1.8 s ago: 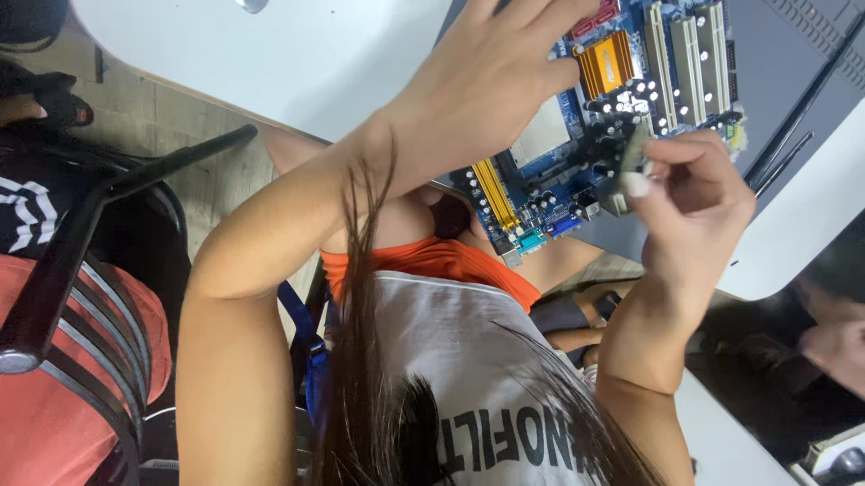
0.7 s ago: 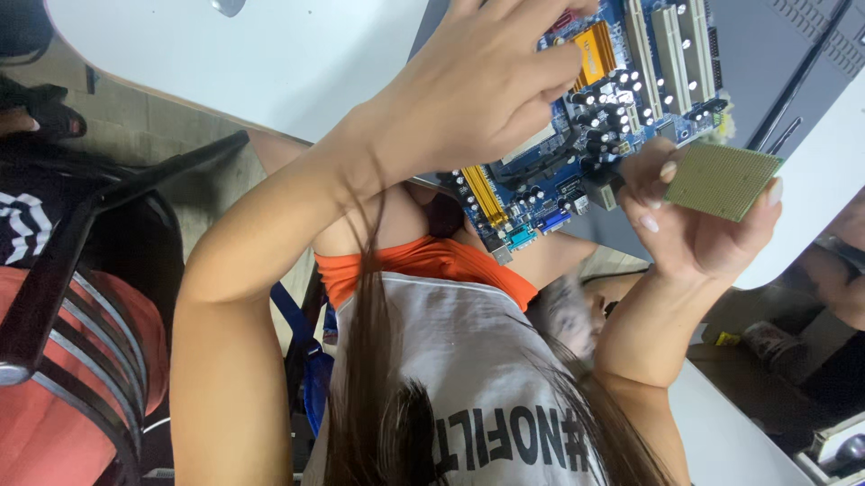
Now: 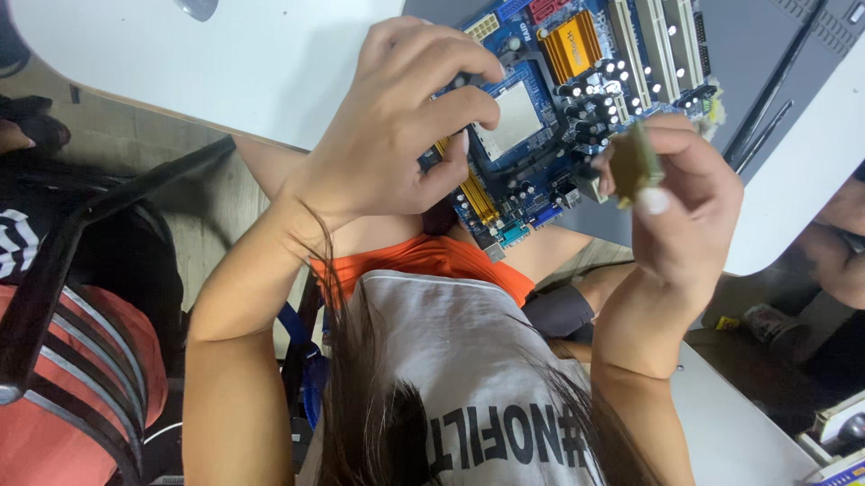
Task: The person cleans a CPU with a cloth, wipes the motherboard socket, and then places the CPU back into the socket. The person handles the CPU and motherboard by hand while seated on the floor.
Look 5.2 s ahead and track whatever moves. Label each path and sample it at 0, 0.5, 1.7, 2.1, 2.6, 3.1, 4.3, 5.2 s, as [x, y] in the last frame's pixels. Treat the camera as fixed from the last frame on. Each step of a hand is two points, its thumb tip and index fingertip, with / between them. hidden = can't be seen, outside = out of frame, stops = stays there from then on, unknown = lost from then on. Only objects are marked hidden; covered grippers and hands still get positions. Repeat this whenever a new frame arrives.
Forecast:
square CPU chip: [635, 165] [513, 120] [510, 126] [513, 122] [579, 103] [578, 102] [580, 79] [574, 80]
left hand: [447, 125]/[484, 122] [432, 110]/[459, 112] [426, 122]/[453, 113] [431, 121]/[459, 112] [479, 109]/[473, 120] [485, 100]/[482, 114] [501, 90]/[502, 99] [513, 90]/[497, 82]
right hand: [639, 187]/[623, 151] [496, 129]/[545, 119] [499, 149]/[516, 90] [515, 138]/[515, 93] [576, 140]/[587, 73] [579, 134]/[586, 67] [574, 112]/[590, 44] [572, 105]/[586, 47]

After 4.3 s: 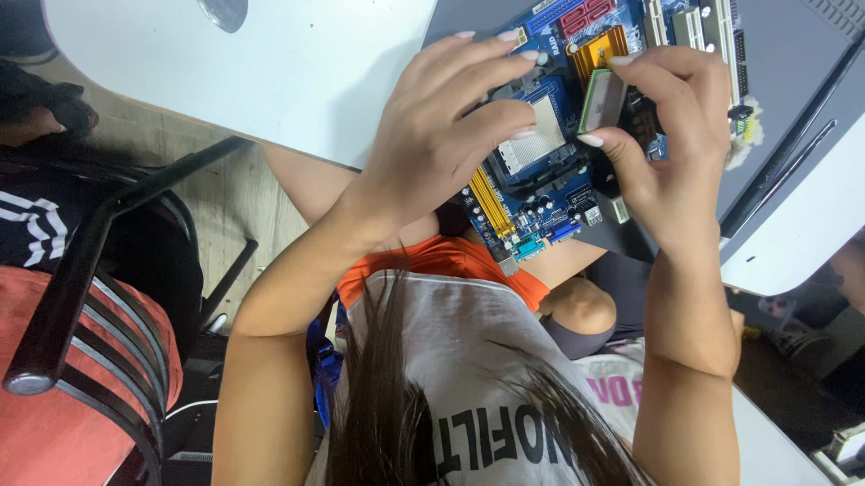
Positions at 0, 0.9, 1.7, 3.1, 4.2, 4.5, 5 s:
square CPU chip: [603, 103] [597, 103] [581, 108] [523, 137] [530, 129] [527, 137] [522, 138]
left hand: [520, 110]/[521, 119] [534, 105]/[517, 100] [504, 122]/[490, 133] [467, 127]/[484, 135] [461, 123]/[487, 136] stops
right hand: [595, 137]/[615, 66] [592, 129]/[611, 68] [575, 136]/[597, 74] [518, 152]/[527, 108] [536, 141]/[541, 96] [534, 142]/[538, 100] [526, 151]/[526, 112]

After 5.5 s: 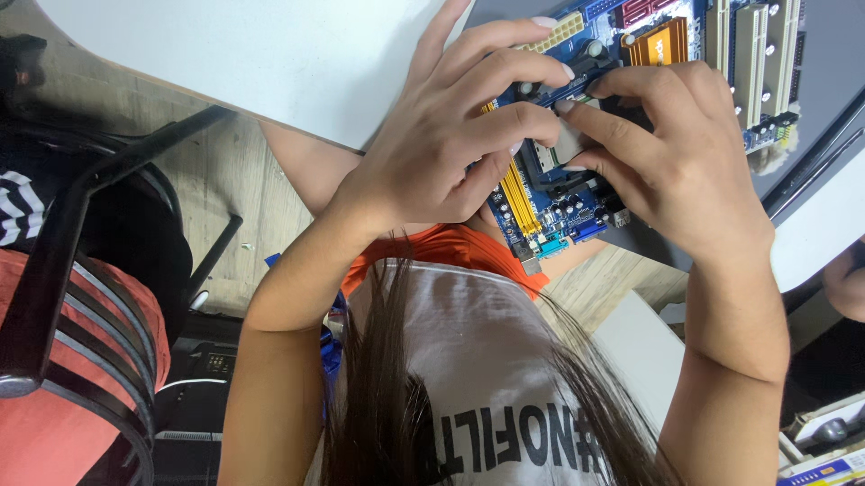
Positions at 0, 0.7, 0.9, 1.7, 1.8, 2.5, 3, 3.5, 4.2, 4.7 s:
square CPU chip: [568, 138] [565, 140] [566, 141] [666, 158] [668, 167] [655, 226] [636, 246] [809, 131] [784, 189] [713, 216]
blue ASRock motherboard: [629, 109] [629, 109] [629, 109] [629, 109] [629, 109] [629, 109] [629, 109] [629, 109] [650, 95] [637, 83]
left hand: [522, 122]/[549, 137] [517, 122]/[549, 137] [516, 127]/[547, 138] [505, 114]/[538, 135] [503, 115]/[539, 137] [530, 109]/[555, 126] [517, 119]/[549, 125] [496, 222]/[461, 177] [579, 191]/[542, 77] [594, 118]/outside
right hand: [571, 154]/[574, 108] [563, 148]/[568, 107] [565, 149]/[567, 108] [658, 183]/[688, 124] [659, 191]/[695, 135] [632, 261]/[675, 199] [625, 278]/[654, 224] [793, 165]/[812, 117] [753, 205]/[780, 176] [691, 224]/[732, 206]

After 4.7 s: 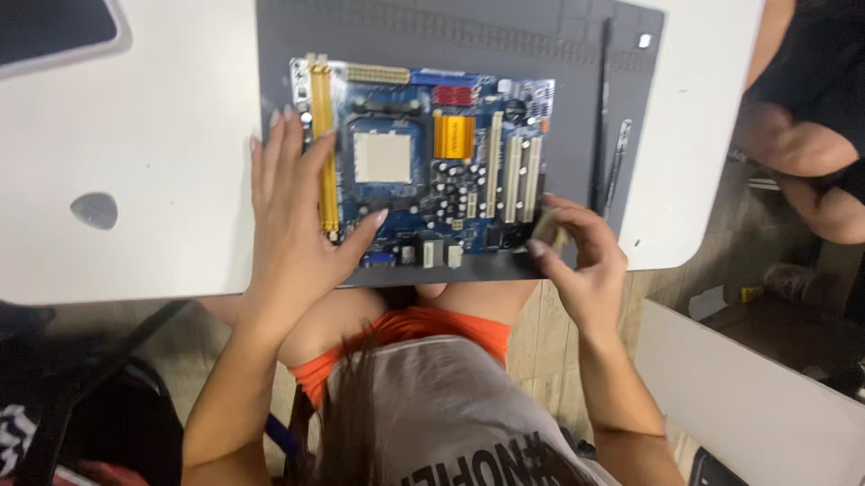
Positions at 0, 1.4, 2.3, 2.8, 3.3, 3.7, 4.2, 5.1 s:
square CPU chip: [547, 229] [467, 165] [410, 157] [409, 160] [426, 161] stops
blue ASRock motherboard: [426, 165] [443, 154] stops
left hand: [380, 207]/[333, 133] [345, 236]/[327, 209] [344, 226]/[345, 213] [345, 227]/[347, 218] stops
right hand: [536, 242]/[556, 216] [448, 181]/[482, 139] [404, 179]/[416, 137] [409, 184]/[414, 130] [420, 176]/[435, 140] [424, 174]/[438, 136] stops

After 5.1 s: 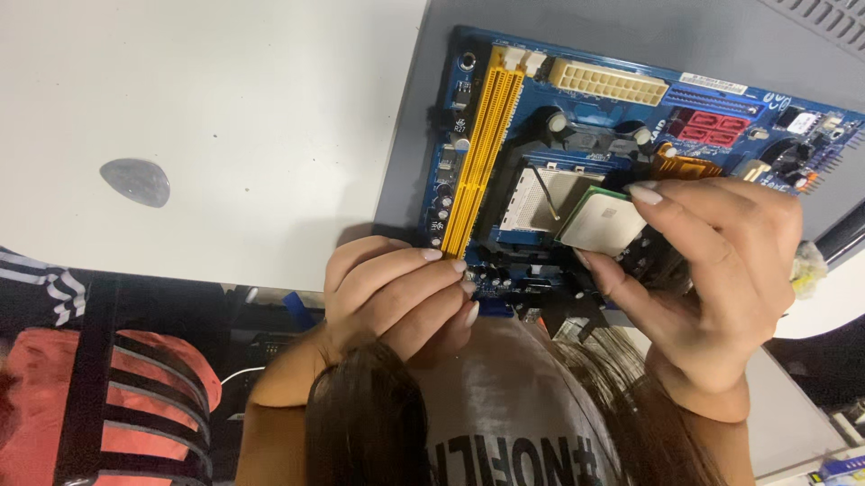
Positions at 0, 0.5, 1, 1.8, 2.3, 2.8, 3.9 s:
square CPU chip: [601, 223] [609, 279] [616, 348] [685, 377] [635, 424] [611, 443] [749, 307]
blue ASRock motherboard: [622, 207] [618, 209] [619, 232] [607, 211] [622, 283] [622, 283] [608, 255]
left hand: [468, 307]/[471, 287] [467, 301]/[465, 291] [487, 352]/[485, 341] [488, 319]/[413, 270] [550, 409]/[545, 394] [569, 413]/[567, 401] [458, 329]/[410, 277]
right hand: [585, 239]/[641, 197] [585, 301]/[673, 295] [592, 362]/[682, 372] [651, 384]/[771, 397] [607, 414]/[734, 472] [581, 443]/[761, 466] [773, 321]/[760, 264]

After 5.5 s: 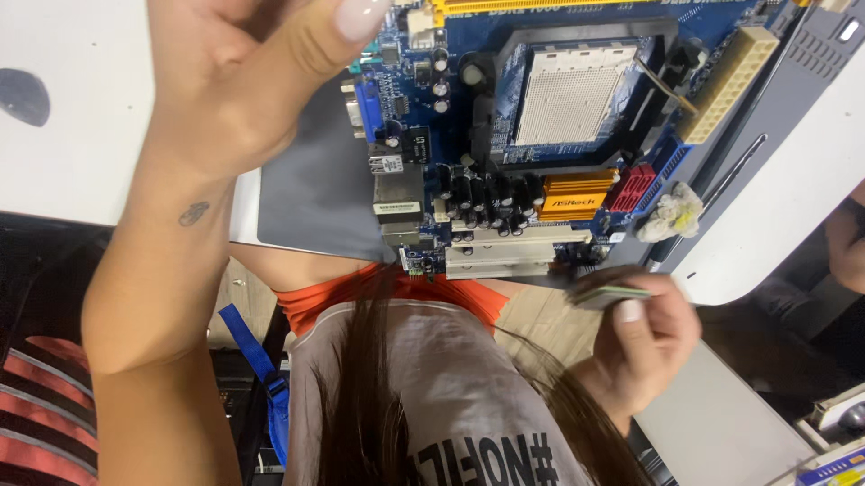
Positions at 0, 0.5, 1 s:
square CPU chip: [611, 294] [632, 253] [603, 257]
blue ASRock motherboard: hidden [553, 154] [535, 131]
right hand: [621, 305]/[609, 291] [649, 256]/[637, 241] [622, 261]/[613, 244]

